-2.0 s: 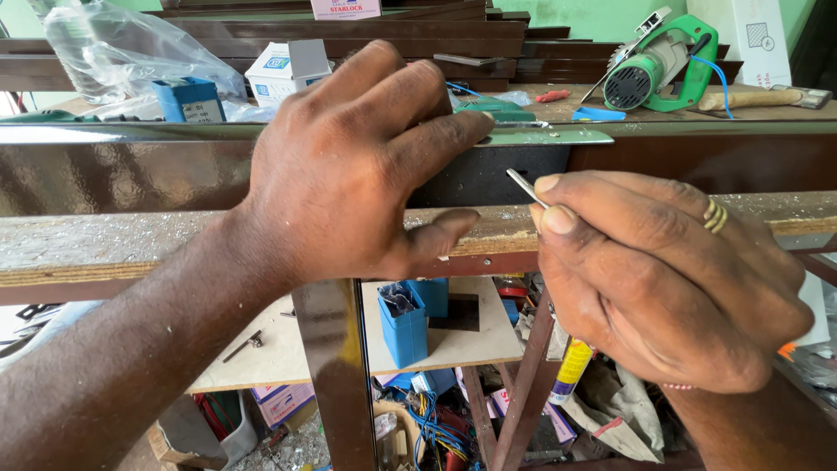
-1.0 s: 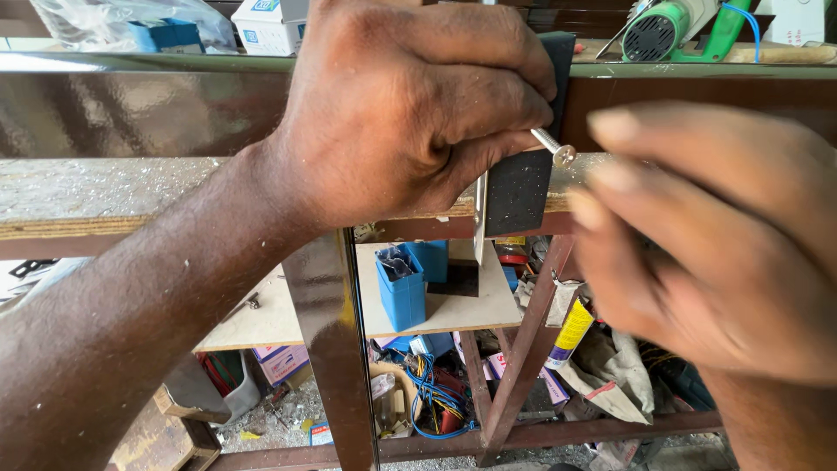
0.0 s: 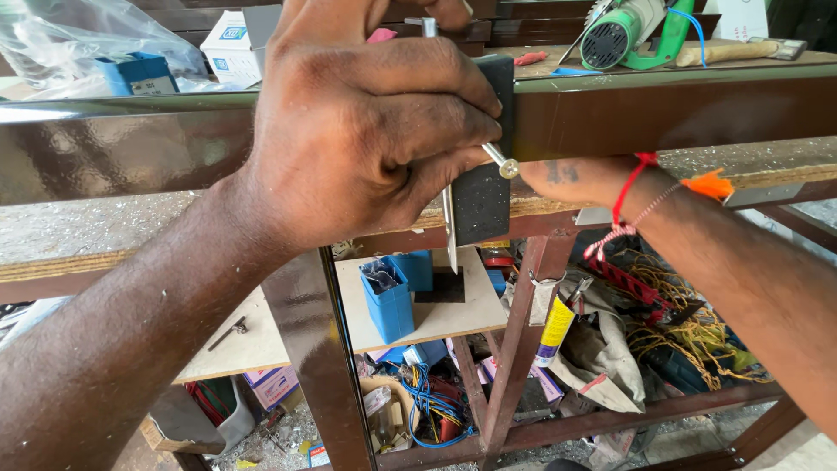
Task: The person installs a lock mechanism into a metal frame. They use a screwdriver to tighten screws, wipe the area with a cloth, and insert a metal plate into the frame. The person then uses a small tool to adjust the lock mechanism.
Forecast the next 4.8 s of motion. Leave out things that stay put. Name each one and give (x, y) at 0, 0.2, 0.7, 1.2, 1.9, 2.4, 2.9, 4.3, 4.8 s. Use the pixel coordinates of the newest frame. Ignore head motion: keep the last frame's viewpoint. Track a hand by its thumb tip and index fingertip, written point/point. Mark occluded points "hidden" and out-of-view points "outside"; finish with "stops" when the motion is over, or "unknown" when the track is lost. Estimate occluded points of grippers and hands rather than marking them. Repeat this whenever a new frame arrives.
black mortise lock with silver faceplate: (481, 157) (483, 156) (480, 155) (479, 155) (478, 150) (478, 151) (476, 182) outside (357, 48)
small hammer with wooden handle: hidden hidden (608, 217) (673, 330) (657, 281) (656, 277) (566, 81) (606, 272) (616, 163)
left hand: (447, 173)/(471, 137) (445, 178)/(473, 143) (466, 172)/(475, 137) (471, 173)/(482, 133) (475, 169)/(486, 129) (474, 165)/(485, 122) (471, 171)/(469, 136) outside (339, 2)/outside
right hand: (516, 157)/(528, 159) (528, 179)/(536, 168) (658, 253)/(666, 226) (722, 371)/(714, 354) (697, 329)/(687, 312) (686, 319)/(676, 305) (480, 199)/(494, 222) (667, 311)/(663, 313) (627, 190)/(645, 169)

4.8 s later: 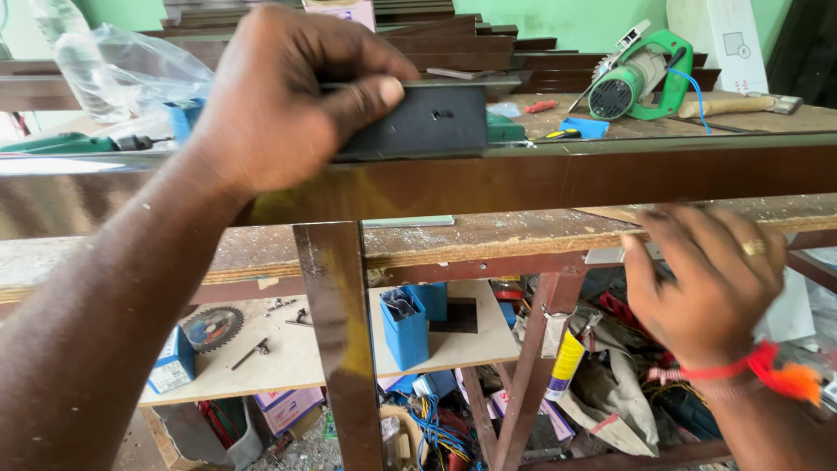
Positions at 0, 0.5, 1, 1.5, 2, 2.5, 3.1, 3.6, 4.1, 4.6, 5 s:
black mortise lock with silver faceplate: (405, 123) (483, 194) (461, 192) (458, 190) (466, 190) stops
left hand: (395, 89)/(406, 77) (480, 221)/(465, 156) (445, 228)/(452, 149) (441, 229)/(441, 149) (436, 229)/(455, 142) (448, 227)/(462, 139) (447, 227)/(465, 137) (445, 229)/(461, 142) stops
right hand: (632, 240)/(648, 223) (564, 144)/(565, 140) (602, 160)/(588, 149) (585, 154)/(579, 148) (590, 156)/(582, 135) (590, 154)/(585, 134) (623, 135)/(619, 102) (609, 150)/(601, 117) (604, 146)/(588, 110) (604, 149)/(592, 112) (604, 156)/(590, 117)

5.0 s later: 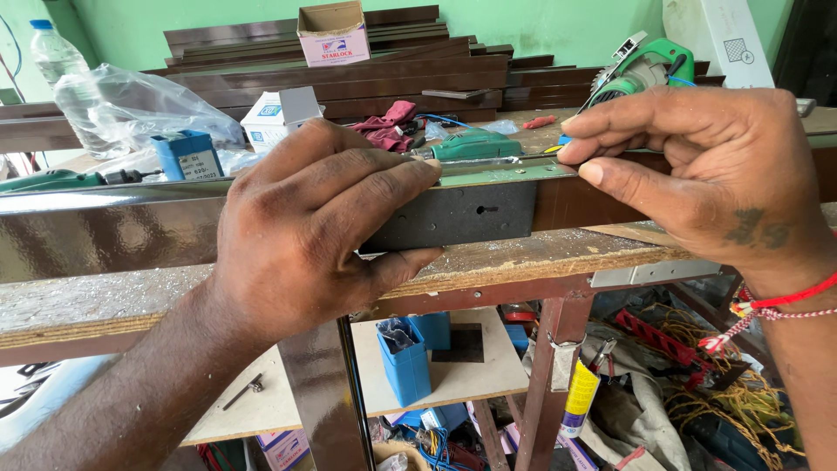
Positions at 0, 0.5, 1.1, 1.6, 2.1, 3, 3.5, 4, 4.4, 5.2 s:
right hand: (598, 170)/(579, 129) (597, 171)/(582, 129) (593, 170)/(581, 127) (592, 169)/(580, 129) (595, 166)/(581, 129) (593, 164)/(573, 127) (596, 168)/(577, 125) (595, 165)/(579, 127) (594, 166)/(578, 130) (477, 289)/(482, 236)

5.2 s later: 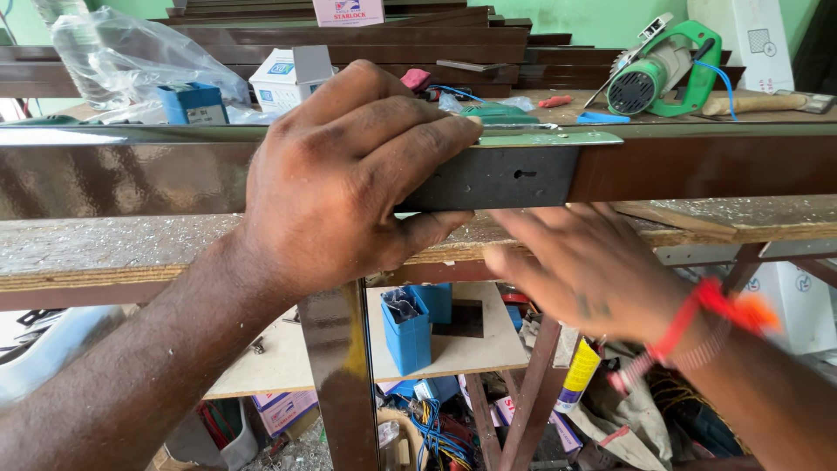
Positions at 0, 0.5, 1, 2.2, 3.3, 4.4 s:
long steel nail: hidden hidden hidden (581, 230) (538, 198) (542, 198)
right hand: (495, 261)/(500, 208) (461, 159)/(449, 167) (457, 217)/(452, 207) (595, 286)/(650, 259) (551, 208)/(568, 218) (552, 203)/(570, 215)

